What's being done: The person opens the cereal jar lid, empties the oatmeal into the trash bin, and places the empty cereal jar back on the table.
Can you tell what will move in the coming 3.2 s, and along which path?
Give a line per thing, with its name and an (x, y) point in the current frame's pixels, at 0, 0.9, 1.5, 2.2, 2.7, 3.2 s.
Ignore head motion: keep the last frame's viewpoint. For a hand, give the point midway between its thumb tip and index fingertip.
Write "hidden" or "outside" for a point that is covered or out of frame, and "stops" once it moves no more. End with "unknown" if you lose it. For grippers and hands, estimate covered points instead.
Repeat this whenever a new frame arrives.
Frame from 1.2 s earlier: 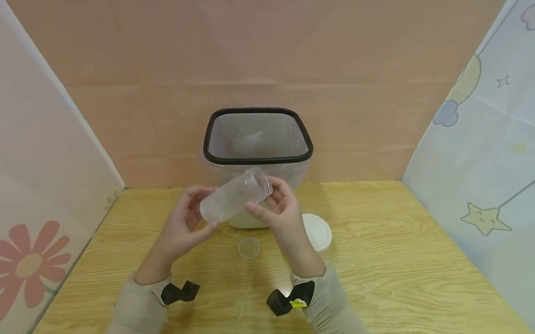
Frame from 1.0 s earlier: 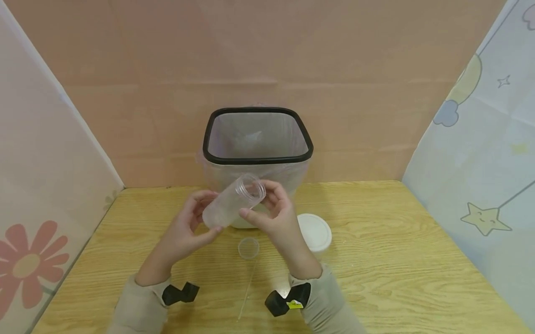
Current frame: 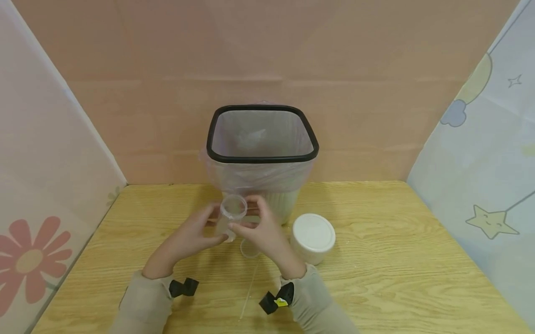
tall clear plastic jar: (231, 219) (228, 229) stops
left hand: (230, 223) (229, 231) (229, 231) (228, 230) (223, 224) (222, 215)
right hand: (237, 215) (231, 227) (232, 227) (232, 226) (242, 223) (264, 220)

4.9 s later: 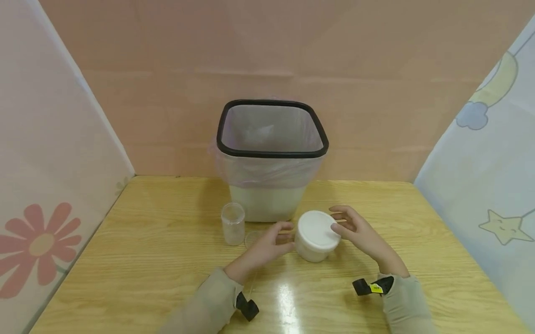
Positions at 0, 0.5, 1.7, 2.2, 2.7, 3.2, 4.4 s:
right hand: (336, 220) (335, 233) (331, 236) stops

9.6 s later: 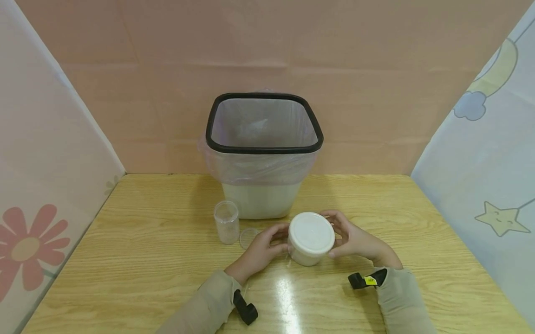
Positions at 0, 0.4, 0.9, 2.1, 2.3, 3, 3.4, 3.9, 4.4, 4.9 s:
round clear tub of oatmeal: (309, 249) (309, 248) (309, 250) (309, 249) (308, 246) (307, 245) (308, 245) (308, 246) (299, 257) (296, 258)
round white lid: (312, 233) (311, 234) (312, 234) (312, 233) (311, 230) (310, 230) (310, 230) (310, 230) (302, 241) (298, 241)
left hand: (297, 238) (297, 238) (297, 238) (297, 237) (296, 236) (294, 234) (294, 234) (294, 235) (290, 229) (287, 228)
right hand: (328, 236) (327, 236) (327, 236) (328, 232) (328, 233) (327, 232) (328, 232) (325, 232) (322, 241) (318, 240)

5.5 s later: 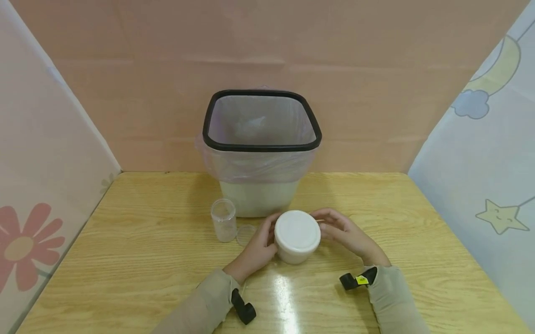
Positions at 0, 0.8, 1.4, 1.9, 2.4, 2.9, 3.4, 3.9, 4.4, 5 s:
round white lid: (298, 231) (297, 230) (297, 230) (297, 231) (297, 231) (296, 228) (297, 228) (296, 226) (303, 211) (321, 201)
right hand: (321, 225) (316, 232) (313, 232) (313, 233) (313, 232) (316, 227) (313, 241) (314, 240) (322, 218) (342, 201)

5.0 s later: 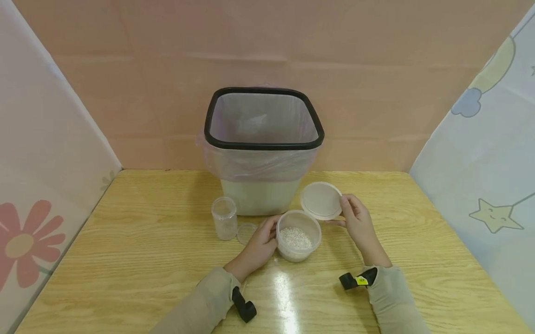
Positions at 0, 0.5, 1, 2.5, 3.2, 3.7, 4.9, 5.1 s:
round clear tub of oatmeal: (298, 237) (298, 237) (298, 236) (297, 236) (299, 236) (302, 231) (293, 166) (284, 148)
round white lid: (322, 200) (324, 210) (323, 215) (322, 222) stops
left hand: (286, 229) (286, 228) (286, 228) (286, 229) (288, 233) (291, 229) (273, 180) (264, 160)
right hand: (342, 200) (345, 203) (344, 210) (338, 215) (315, 237) (321, 230) (330, 155) (321, 135)

